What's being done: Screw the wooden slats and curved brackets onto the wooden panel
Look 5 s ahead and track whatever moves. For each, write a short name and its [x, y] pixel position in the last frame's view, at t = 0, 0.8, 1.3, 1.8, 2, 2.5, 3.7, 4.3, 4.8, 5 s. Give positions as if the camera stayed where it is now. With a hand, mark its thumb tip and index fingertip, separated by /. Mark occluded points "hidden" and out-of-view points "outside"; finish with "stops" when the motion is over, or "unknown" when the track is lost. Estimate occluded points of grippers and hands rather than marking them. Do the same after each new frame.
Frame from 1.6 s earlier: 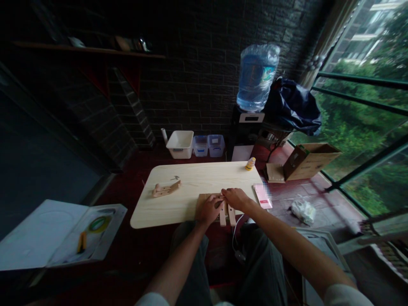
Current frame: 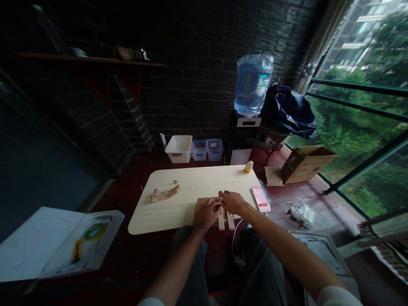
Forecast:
yellow and black screwdriver: hidden [227, 198] [239, 207] [239, 211] [240, 211] [243, 213] [245, 217] [245, 217] [246, 221] [248, 222]
left hand: [220, 208]/[221, 206] [221, 207]/[222, 205] [222, 205]/[223, 205] [221, 207]/[222, 206] [223, 206]/[224, 205] [224, 204]/[223, 205] [224, 206]/[225, 205] [219, 200]/[220, 200] [211, 199]/[211, 199] [213, 197]/[213, 196]
right hand: [221, 202]/[221, 197] [227, 198]/[228, 197] [243, 212]/[241, 209] [242, 217]/[240, 214] [243, 217]/[240, 214] [245, 218]/[243, 216] [248, 220]/[245, 219] [248, 221]/[246, 220] [249, 223]/[245, 224] [250, 223]/[247, 227]

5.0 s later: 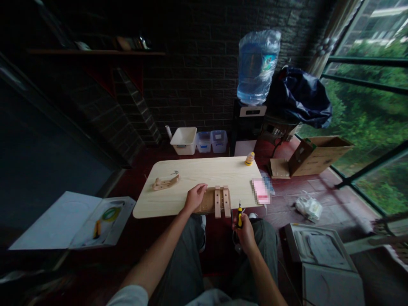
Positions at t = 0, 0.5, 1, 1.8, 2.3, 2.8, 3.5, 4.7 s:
yellow and black screwdriver: [240, 213] [237, 209] [236, 204] [235, 196] [231, 190] [224, 192] stops
right hand: [242, 214]/[239, 218] [238, 210]/[237, 214] [237, 206]/[235, 210] [236, 197]/[235, 196] [225, 189]/[224, 195] [221, 194]/[218, 192] stops

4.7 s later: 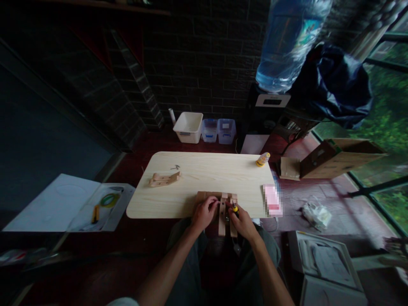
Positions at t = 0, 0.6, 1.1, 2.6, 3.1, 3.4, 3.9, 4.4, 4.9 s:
yellow and black screwdriver: [235, 208] [243, 208] [254, 211] hidden [251, 212] [251, 212] [255, 212] [240, 209] [234, 199]
left hand: [217, 203]/[218, 201] [218, 204]/[219, 202] [217, 201]/[219, 199] [225, 206]/[227, 207] [224, 207]/[226, 207] [223, 206]/[225, 205] [223, 207]/[224, 205] [222, 205]/[224, 204] [219, 205]/[223, 203]
right hand: [231, 211]/[227, 209] [236, 209]/[230, 207] [248, 212]/[247, 215] unknown

